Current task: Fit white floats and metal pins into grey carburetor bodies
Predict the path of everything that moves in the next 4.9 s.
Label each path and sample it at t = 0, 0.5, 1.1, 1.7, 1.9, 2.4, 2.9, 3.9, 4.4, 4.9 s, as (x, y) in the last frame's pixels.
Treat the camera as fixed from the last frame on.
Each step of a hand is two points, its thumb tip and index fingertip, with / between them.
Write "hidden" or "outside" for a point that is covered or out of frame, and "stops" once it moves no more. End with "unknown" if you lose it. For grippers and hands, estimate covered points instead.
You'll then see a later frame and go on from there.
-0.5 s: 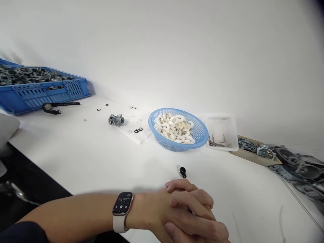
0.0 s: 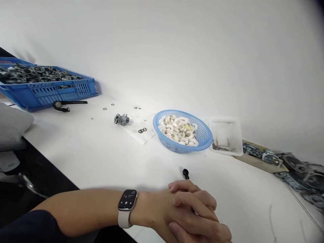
grey carburetor body: (122, 119) (122, 119) (122, 119) (122, 122) (122, 122) (154, 119) (219, 173) (205, 178) (199, 182) (196, 189)

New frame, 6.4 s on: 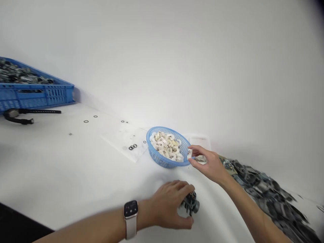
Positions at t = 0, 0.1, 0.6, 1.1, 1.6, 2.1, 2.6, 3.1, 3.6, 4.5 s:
white plastic float: (190, 154) (195, 166) (193, 192) (188, 194) stops
small metal pin: hidden hidden hidden hidden hidden hidden hidden (200, 157) (195, 190) (197, 191)
left hand: (193, 227)/(196, 194) (191, 224)/(196, 192) (190, 204)/(191, 187) (187, 200)/(189, 186) (189, 204)/(188, 193) (190, 203)/(188, 191) (190, 206)/(188, 192) (187, 204)/(189, 192) (187, 200)/(189, 190) (186, 200)/(188, 190)
right hand: (190, 157)/(188, 149) (196, 170)/(194, 160) (196, 200)/(191, 182) (199, 189)/(189, 178) (202, 161)/(201, 159) (191, 158)/(192, 154) (194, 156)/(194, 153) (198, 158)/(198, 158) (198, 188)/(195, 182) (198, 192)/(194, 188)

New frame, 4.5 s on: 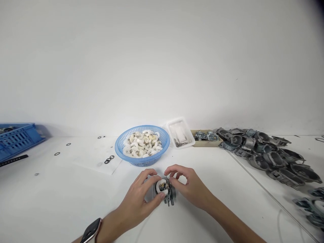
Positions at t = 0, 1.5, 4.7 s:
grey carburetor body: (165, 190) (164, 190) outside
right hand: (171, 179)/(165, 177) (172, 188)/(162, 174) (316, 147)/(322, 146)

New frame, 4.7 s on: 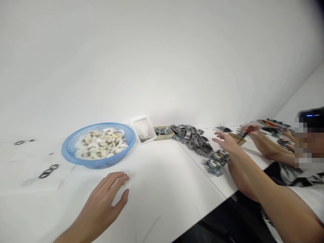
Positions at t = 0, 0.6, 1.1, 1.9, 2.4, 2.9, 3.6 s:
left hand: (125, 188)/(129, 179) (120, 181)/(123, 179) (122, 185)/(124, 177) (122, 184)/(121, 185) (122, 185)/(122, 187) stops
right hand: (212, 133)/(214, 132) (130, 175)/(127, 174) (135, 178)/(131, 179) (134, 175)/(134, 181) stops

